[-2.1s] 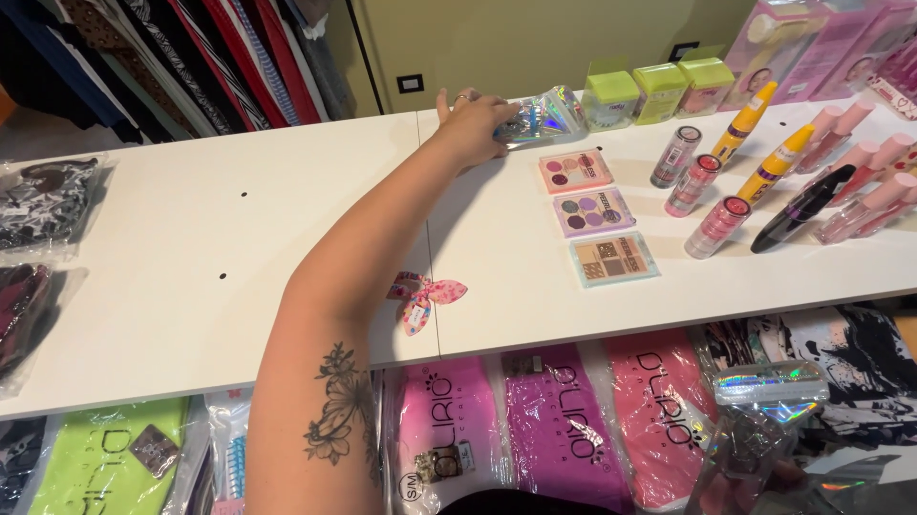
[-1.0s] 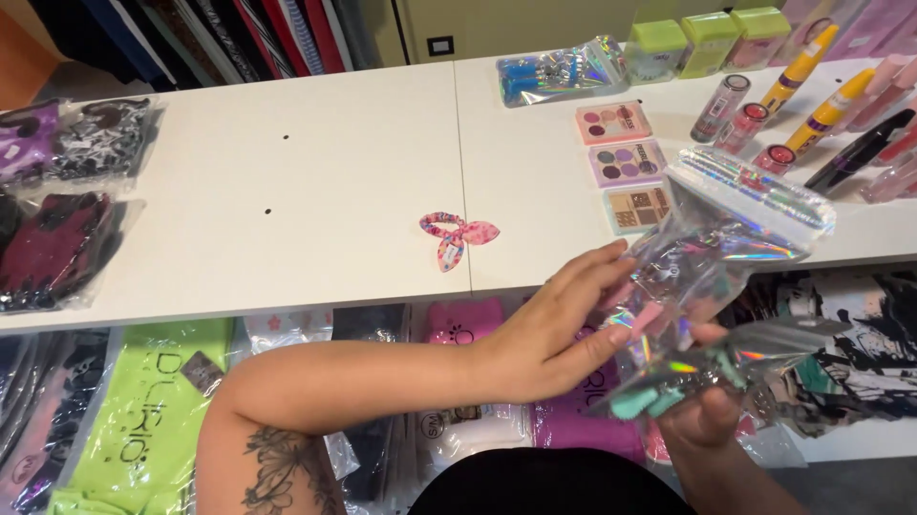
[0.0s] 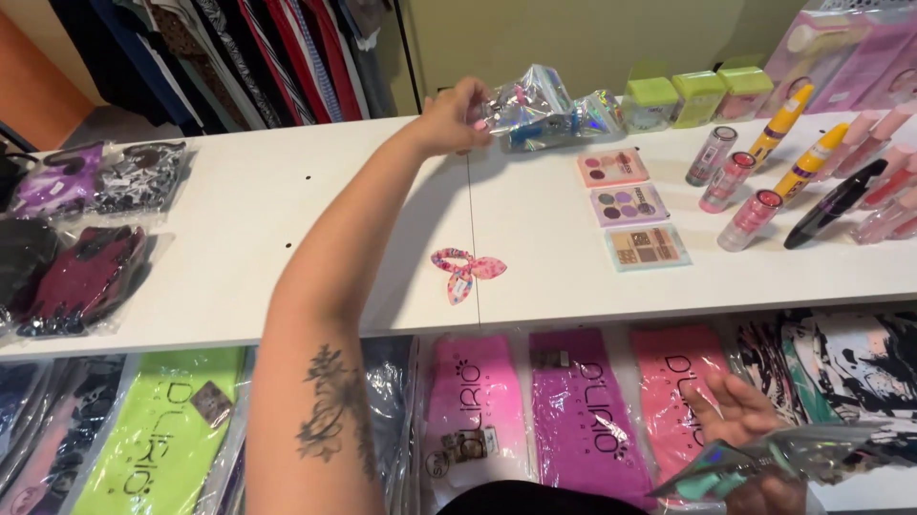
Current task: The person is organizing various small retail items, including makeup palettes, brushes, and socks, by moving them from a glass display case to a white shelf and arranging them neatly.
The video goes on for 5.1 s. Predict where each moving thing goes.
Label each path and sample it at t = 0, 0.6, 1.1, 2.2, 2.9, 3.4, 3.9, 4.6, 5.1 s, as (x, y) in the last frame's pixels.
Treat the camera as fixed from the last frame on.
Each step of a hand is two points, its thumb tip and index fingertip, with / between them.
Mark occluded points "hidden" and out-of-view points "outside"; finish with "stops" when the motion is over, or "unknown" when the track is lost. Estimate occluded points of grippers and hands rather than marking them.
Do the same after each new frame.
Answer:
holographic pouch with pink clips: (521, 104) (527, 114) (524, 114) (505, 122) stops
holographic pouch with teal clips: (767, 461) (770, 465) (778, 464) (758, 373) (636, 265) (486, 101) (482, 107) (485, 111) (481, 119)
left hand: (485, 138)/(485, 104) (499, 150)/(497, 113) (496, 151)/(493, 91) (561, 201)/(587, 163) (559, 313)/(552, 244) (458, 145)/(457, 114) (453, 139)/(456, 114) (456, 147)/(453, 110) (457, 157)/(449, 101)
right hand: (761, 486)/(746, 421) (788, 473)/(738, 398) (793, 460)/(746, 415) (738, 405)/(740, 377) (656, 378)/(675, 287) (821, 433)/(889, 385) (815, 434)/(876, 390) (803, 431)/(857, 385) (801, 428)/(856, 384)

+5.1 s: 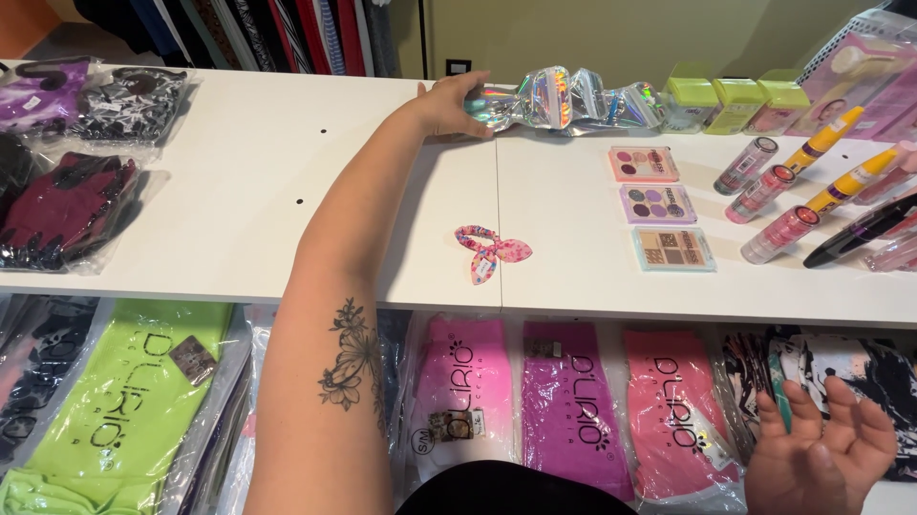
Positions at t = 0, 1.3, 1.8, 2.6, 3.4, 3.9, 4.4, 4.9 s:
holographic pouch with pink clips: (577, 100) (577, 100) (577, 100) (577, 100) (551, 103) (548, 106) (568, 103) (577, 96)
holographic pouch with teal clips: (520, 102) (520, 75) (532, 85) (533, 85) (481, 3) (535, 40) (556, 87) (551, 100)
left hand: (490, 138)/(488, 77) (492, 101)/(494, 92) (501, 108)/(499, 77) (508, 102)/(501, 84) (473, 37)/(465, 39) (510, 71)/(502, 56) (524, 103)/(516, 79) (522, 113)/(502, 77)
right hand: (809, 445)/(865, 409) (811, 449)/(867, 410) (816, 452)/(872, 413) (808, 443)/(870, 396) (558, 124)/(552, 75) (557, 125)/(548, 90) (574, 124)/(585, 64) (575, 132)/(565, 71)

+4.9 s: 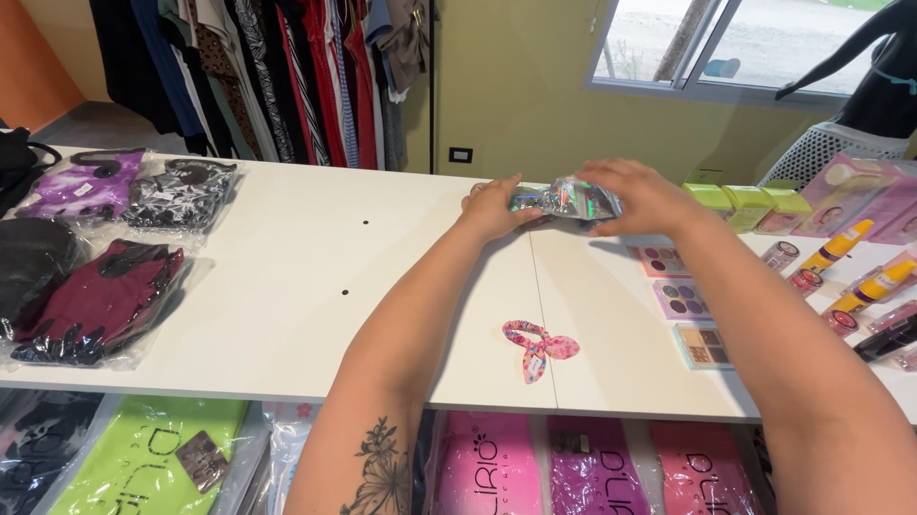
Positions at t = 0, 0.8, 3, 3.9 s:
holographic pouch with pink clips: (594, 201) (608, 191) (708, 91) (573, 155)
holographic pouch with teal clips: (565, 200) (556, 194) (604, 203) (575, 210)
left hand: (539, 212)/(517, 178) (537, 224)/(527, 179) (591, 234)/(561, 175) (539, 193)/(533, 169)
right hand: (592, 233)/(580, 177) (606, 200)/(595, 181) (764, 103)/(746, 56) (598, 191)/(597, 120)

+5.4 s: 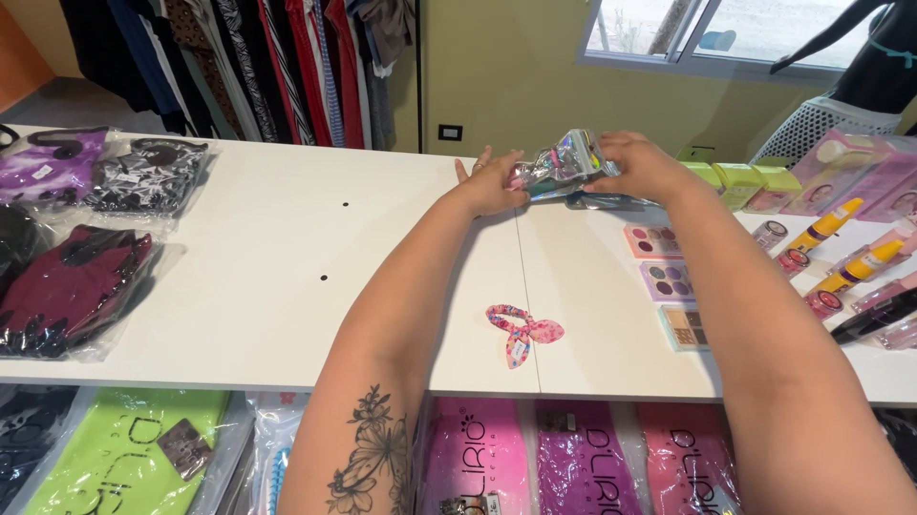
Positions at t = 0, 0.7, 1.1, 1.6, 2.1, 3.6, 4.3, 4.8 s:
holographic pouch with pink clips: (559, 166) (548, 173) (549, 173) (526, 172) stops
left hand: (525, 201)/(522, 156) (518, 201)/(528, 153) (521, 206)/(527, 147) (477, 23)/(508, 24) outside unknown
right hand: (586, 193)/(585, 161) (577, 178)/(586, 160) (586, 168)/(593, 150) (735, 42)/(709, 46) unknown

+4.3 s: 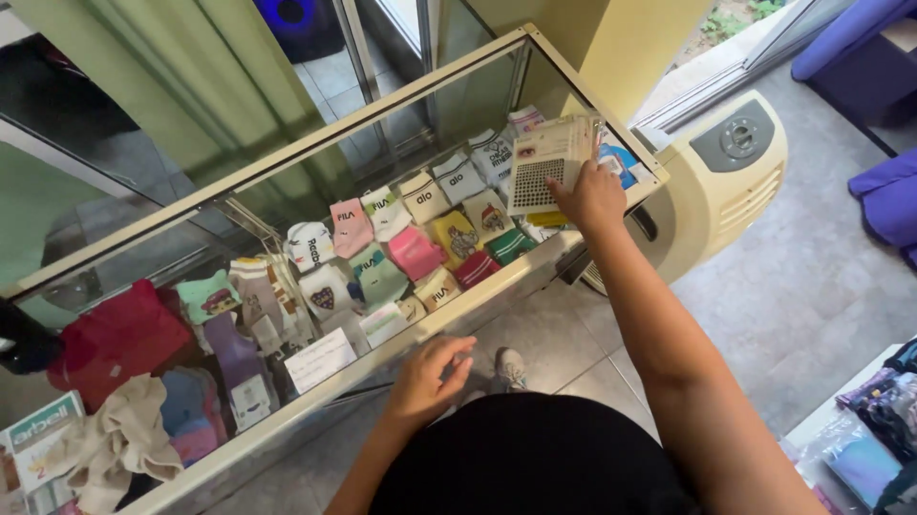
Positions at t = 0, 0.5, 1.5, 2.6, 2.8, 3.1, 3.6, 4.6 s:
red gem sticker sheet: hidden (579, 132) (708, 318) outside outside outside outside hidden
purple gem sticker sheet: hidden hidden (719, 343) outside outside outside outside hidden
black gem sticker sheet: (542, 169) (544, 156) (803, 410) outside outside outside outside hidden
left hand: (469, 364)/(475, 343) (451, 320)/(450, 303) (669, 358)/(670, 345) outside outside outside outside outside
right hand: (544, 187)/(581, 179) (554, 173)/(576, 162) (718, 415)/(721, 400) outside outside outside outside unknown

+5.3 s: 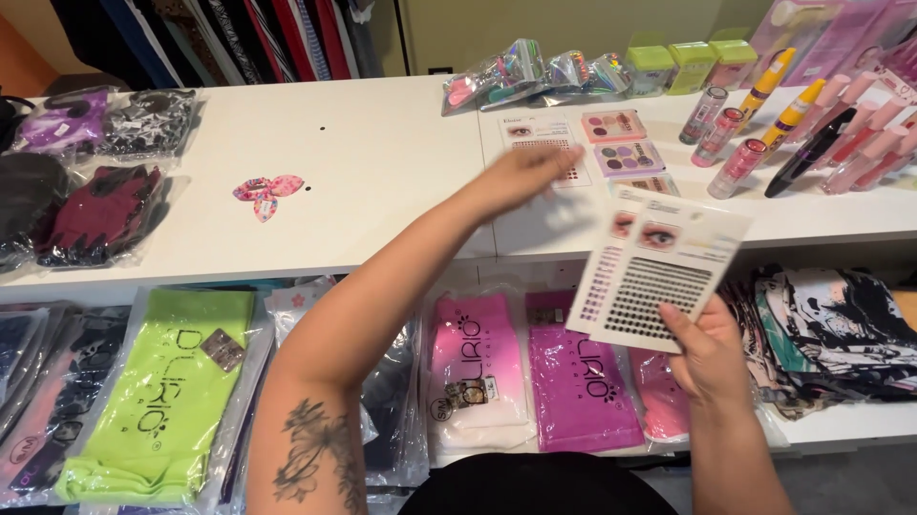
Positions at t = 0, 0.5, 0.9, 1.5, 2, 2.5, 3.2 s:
purple gem sticker sheet: (605, 272) (553, 175) (549, 175) (552, 176) (538, 137) stops
black gem sticker sheet: (666, 279) (683, 273) (693, 279) (682, 287) (624, 239) (550, 190) (549, 191)
left hand: (577, 160)/(574, 174) (523, 142)/(515, 148) (526, 154)/(502, 153) (538, 180)/(525, 129) (584, 182)/(583, 186) (521, 160)/(511, 174) (506, 189)/(503, 139)
right hand: (662, 305)/(670, 280) (673, 302)/(687, 284) (686, 309)/(697, 285) (677, 314)/(687, 287) (621, 263)/(632, 237) (582, 259)/(597, 225) (565, 249)/(573, 230)

